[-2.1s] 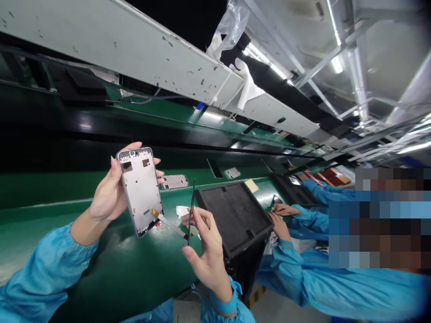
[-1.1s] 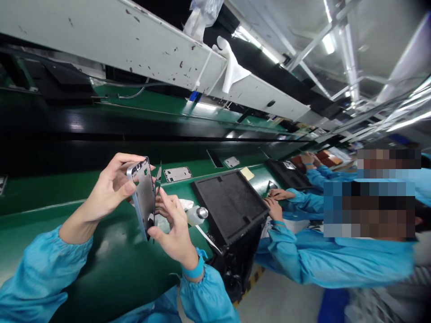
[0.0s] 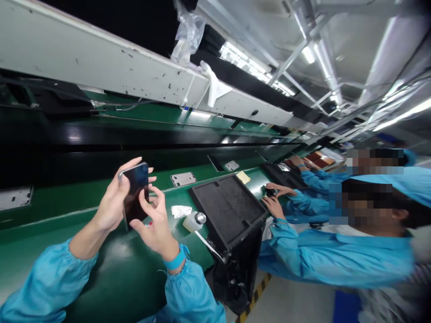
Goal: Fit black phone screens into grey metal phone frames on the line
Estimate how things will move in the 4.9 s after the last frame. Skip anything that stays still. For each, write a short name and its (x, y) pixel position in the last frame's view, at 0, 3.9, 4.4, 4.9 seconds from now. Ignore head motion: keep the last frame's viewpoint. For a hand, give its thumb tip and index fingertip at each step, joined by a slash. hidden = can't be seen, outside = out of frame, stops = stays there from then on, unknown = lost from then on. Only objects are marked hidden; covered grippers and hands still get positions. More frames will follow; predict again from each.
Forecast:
black phone screen: (137, 194) (197, 168) stops
grey metal phone frame: (232, 166) (244, 150) (195, 165) (174, 230)
black phone screen: hidden (246, 194) (246, 194) (197, 213)
left hand: (127, 172)/(140, 163) (246, 152)/(239, 135) (185, 143)/(192, 154) (172, 197)/(196, 198)
right hand: (127, 226)/(137, 191) (278, 206)/(267, 211) unknown

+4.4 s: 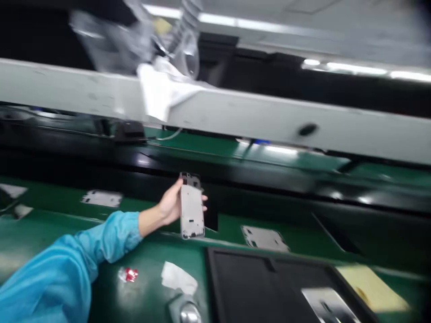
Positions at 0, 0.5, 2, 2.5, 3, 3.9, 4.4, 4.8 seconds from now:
grey metal phone frame: (192, 206) (65, 285) (60, 212) (44, 232) (53, 221) (37, 215) (52, 228) (81, 218)
black phone screen: (330, 307) (216, 290) (168, 197) (204, 250) (190, 254) (166, 261) (160, 232) (142, 221)
left hand: (182, 172)/(200, 190) (73, 232)/(139, 255) (59, 175)/(92, 198) (52, 184)/(94, 195) (41, 179)/(92, 170) (25, 194)/(72, 176) (55, 213)/(87, 192) (64, 200)/(98, 181)

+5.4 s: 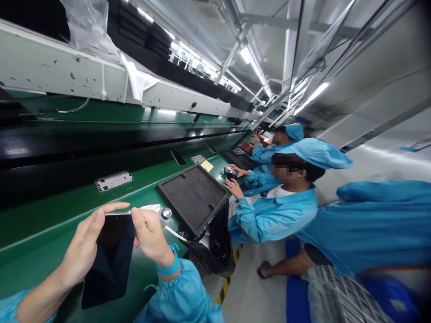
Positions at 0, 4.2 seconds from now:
black phone screen: (110, 258) (181, 155)
grey metal phone frame: (198, 159) (151, 168)
left hand: (106, 207)/(125, 209) (136, 130)/(155, 143)
right hand: (131, 205)/(131, 231) (222, 178)/(226, 176)

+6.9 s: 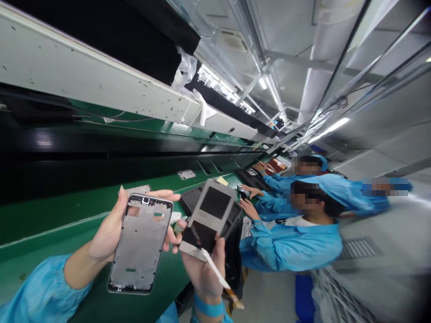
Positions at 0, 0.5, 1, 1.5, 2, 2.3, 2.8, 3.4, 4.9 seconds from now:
grey metal phone frame: (140, 243) (143, 219) (142, 213) (144, 216) (145, 219) (141, 216) (149, 234) (155, 245) (137, 198)
black phone screen: (177, 206) (193, 225) (175, 233) (166, 230) (152, 215) (147, 210) (149, 234) (156, 245) (137, 197)
left hand: (129, 185)/(175, 195) (121, 172)/(148, 169) (124, 176)/(144, 170) (134, 192)/(142, 180) (150, 201)/(149, 188) (147, 194)/(145, 184) (152, 188)/(167, 197) (171, 201)/(171, 205) (113, 163)/(136, 165)

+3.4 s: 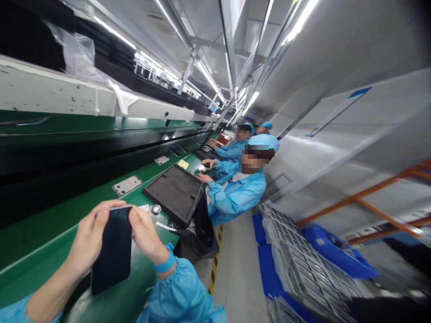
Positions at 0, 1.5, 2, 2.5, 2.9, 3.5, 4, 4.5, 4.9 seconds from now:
grey metal phone frame: (111, 249) (84, 210) (109, 185) hidden hidden hidden hidden hidden hidden
black phone screen: (112, 249) (84, 209) (109, 185) hidden hidden hidden hidden hidden hidden
grey metal phone frame: (162, 161) (162, 161) (162, 161) (162, 161) (164, 160) (116, 172) (117, 259) (138, 227) (76, 237)
black phone screen: hidden (190, 182) (190, 182) (188, 184) (191, 184) (204, 166) (151, 211) (136, 209) (79, 183)
left hand: (108, 201)/(118, 205) (34, 181)/(71, 176) (104, 163)/(97, 163) unknown
right hand: (128, 214)/(125, 230) (103, 248)/(104, 259) (186, 182)/(187, 188) (192, 192)/(196, 184) (195, 188)/(196, 185) (209, 168)/(208, 171) (151, 198)/(163, 190) (147, 196)/(143, 198) (109, 240)/(114, 242)

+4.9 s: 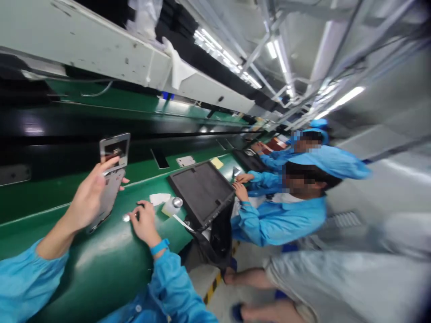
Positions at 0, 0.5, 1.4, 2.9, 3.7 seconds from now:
grey metal phone frame: (106, 197) (116, 218) (132, 224) (122, 205) (128, 238)
black phone screen: (115, 153) (151, 175) hidden (130, 201) (141, 248)
left hand: (106, 173)/(120, 158) (132, 184)/(151, 186) (86, 182)/(131, 174) (128, 189)/(127, 174) (148, 206)/(155, 203)
right hand: (131, 211)/(134, 214) (163, 204)/(147, 205) unknown

